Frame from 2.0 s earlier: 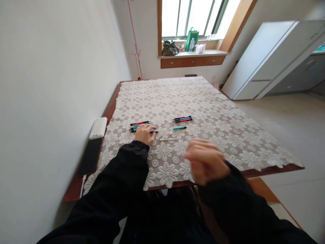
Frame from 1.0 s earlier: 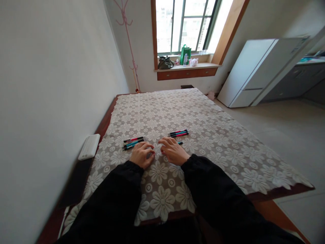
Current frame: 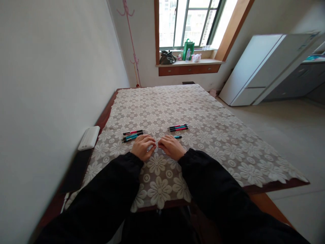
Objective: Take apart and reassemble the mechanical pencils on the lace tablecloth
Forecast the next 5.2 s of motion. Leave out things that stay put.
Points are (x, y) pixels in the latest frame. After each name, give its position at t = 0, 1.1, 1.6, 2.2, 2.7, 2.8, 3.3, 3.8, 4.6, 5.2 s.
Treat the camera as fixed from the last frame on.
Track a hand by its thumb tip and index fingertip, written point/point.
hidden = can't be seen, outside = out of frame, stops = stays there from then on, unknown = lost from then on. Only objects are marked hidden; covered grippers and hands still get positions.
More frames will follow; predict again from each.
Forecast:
teal mechanical pencil (barrel): (177, 138) (177, 138) (171, 137) (161, 144) (164, 138) (167, 137) (166, 138) (168, 135) (164, 143) (162, 144)
right hand: (158, 145)/(159, 146) (157, 147)/(157, 147) (169, 138)/(168, 138) (160, 146)/(160, 145) (165, 139)/(161, 132) (167, 136)/(165, 131) (167, 135)/(168, 131) (167, 136)/(164, 136) (165, 144)/(161, 143) (161, 146)/(158, 145)

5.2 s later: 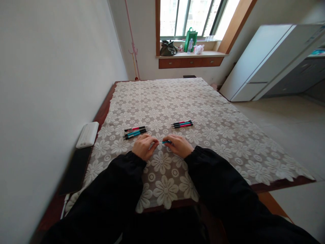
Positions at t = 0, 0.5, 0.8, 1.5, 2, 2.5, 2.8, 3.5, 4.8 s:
teal mechanical pencil (barrel): (167, 142) (166, 143) (166, 144) (166, 144) (166, 143) (172, 138) (170, 139) (169, 139) (165, 142)
thin white inner lead tube: (159, 142) (160, 143) (160, 143) (160, 144) (161, 142) (163, 136) (162, 139) (162, 140) hidden
left hand: (158, 143)/(157, 143) (158, 144)/(158, 142) (158, 144)/(158, 143) (159, 145)/(159, 144) (159, 144)/(160, 142) (154, 144)/(155, 135) (150, 141)/(152, 138) (153, 141)/(155, 139) (159, 145)/(159, 141)

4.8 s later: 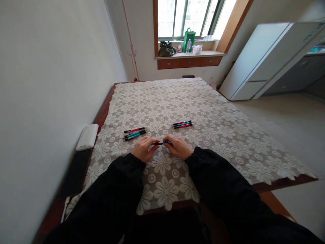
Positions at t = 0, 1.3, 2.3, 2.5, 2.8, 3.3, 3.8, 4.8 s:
black pencil grip section: (157, 144) (159, 142) (159, 142) (159, 141) (159, 142) (156, 140) stops
left hand: (158, 145)/(159, 142) (156, 142)/(155, 143) (156, 143)/(156, 140) (155, 141)/(154, 143) (155, 142)/(155, 141) (151, 138)/(151, 144) (148, 135)/(146, 144) (153, 140)/(152, 142)
right hand: (165, 144)/(163, 143) (166, 143)/(164, 142) (166, 142)/(164, 142) (165, 142)/(164, 142) (166, 143)/(164, 142) (166, 141)/(166, 139) stops

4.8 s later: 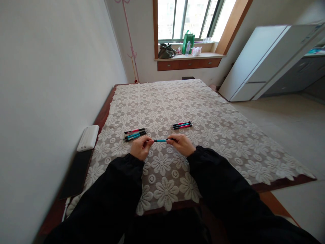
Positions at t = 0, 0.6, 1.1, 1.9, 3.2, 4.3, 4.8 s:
teal mechanical pencil (barrel): (162, 141) (162, 140) (161, 141) (161, 141) (182, 130) stops
black pencil grip section: (155, 141) (156, 142) (155, 143) (154, 142) (176, 131) stops
left hand: (153, 141)/(152, 143) (154, 142)/(155, 145) (153, 142)/(155, 145) (154, 141)/(155, 145) (143, 138)/(144, 134) (139, 138)/(140, 133) (139, 138)/(139, 137)
right hand: (167, 141)/(167, 143) (167, 139)/(166, 139) (167, 141)/(165, 141) (174, 136)/(167, 140) (189, 128)/(187, 128) (190, 128)/(189, 126) (191, 123)/(189, 123)

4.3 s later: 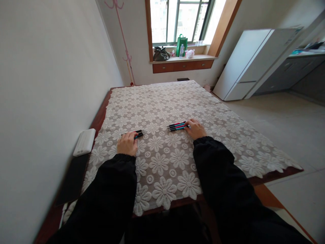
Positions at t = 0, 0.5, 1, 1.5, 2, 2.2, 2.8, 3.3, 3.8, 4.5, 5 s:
teal and black mechanical pencil: (133, 138) (134, 139) (152, 141) (158, 143) (155, 141) (145, 138) stops
red and black mechanical pencil: (134, 133) (134, 133) (134, 133) (134, 133) (134, 133) (134, 133) (132, 134) (146, 137) (156, 144) (159, 144) (159, 146)
left hand: (136, 139)/(137, 135) (136, 140)/(136, 138) (150, 140)/(148, 137) (155, 146)/(154, 143) (147, 143)/(147, 142) (138, 141)/(138, 141) (130, 136)/(130, 135) (146, 139)/(146, 136) (157, 146)/(154, 143) (153, 146)/(152, 143) (152, 147)/(151, 150)
right hand: (185, 127)/(184, 126) (186, 123)/(184, 122) (165, 141)/(163, 136) (163, 143)/(165, 149) (164, 143)/(161, 141) (165, 143)/(161, 139) (164, 145)/(161, 142) (162, 146)/(160, 145) (162, 148)/(162, 149) (163, 145)/(164, 146) (163, 146)/(164, 149)

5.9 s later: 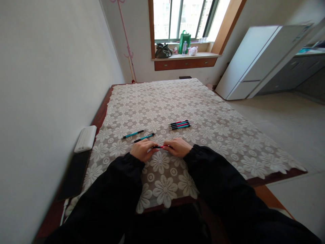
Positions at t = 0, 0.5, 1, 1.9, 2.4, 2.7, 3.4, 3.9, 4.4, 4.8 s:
red and black mechanical pencil: (162, 147) (160, 149) (162, 144) (161, 147) (162, 147) (163, 147) (168, 139) (168, 140) (172, 137) (172, 138)
left hand: (158, 149)/(159, 146) (157, 151)/(155, 154) (158, 149)/(158, 143) (157, 146)/(155, 149) (158, 148)/(158, 147) (157, 147)/(157, 150) (151, 143)/(154, 142) (150, 143)/(153, 141) (150, 142)/(154, 140) (154, 144)/(158, 143)
right hand: (163, 148)/(165, 149) (162, 151)/(164, 151) (163, 146)/(166, 147) (162, 149)/(163, 148) (162, 149)/(161, 148) (161, 147)/(162, 147) (168, 140)/(165, 140) (173, 140)/(165, 141) (175, 137)/(171, 137) (173, 136)/(169, 137)

